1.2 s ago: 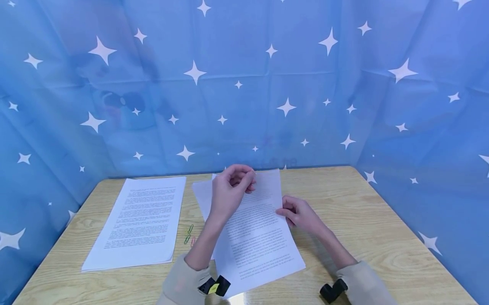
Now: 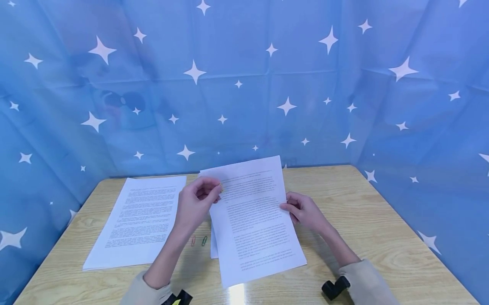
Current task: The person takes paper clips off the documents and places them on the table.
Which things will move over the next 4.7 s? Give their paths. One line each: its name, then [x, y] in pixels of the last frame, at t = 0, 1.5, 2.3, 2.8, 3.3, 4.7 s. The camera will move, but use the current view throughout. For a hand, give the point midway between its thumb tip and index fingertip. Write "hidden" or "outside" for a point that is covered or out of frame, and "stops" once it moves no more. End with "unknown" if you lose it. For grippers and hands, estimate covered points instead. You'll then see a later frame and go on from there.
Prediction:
printed white paper document: [253, 219] [253, 218] [253, 218] [252, 216] [255, 210] [280, 195]
yellow paper clip: [222, 186] [198, 230] stops
left hand: [227, 188] [202, 225] [199, 221] [209, 209] [223, 213] [254, 203]
right hand: [287, 207] [288, 207] [288, 207] [288, 206] [291, 202] [319, 194]

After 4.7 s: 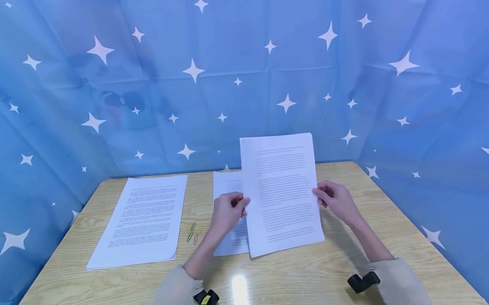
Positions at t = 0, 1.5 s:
printed white paper document: [281, 193] [318, 196]
left hand: [255, 201] [291, 200]
right hand: [320, 191] [354, 193]

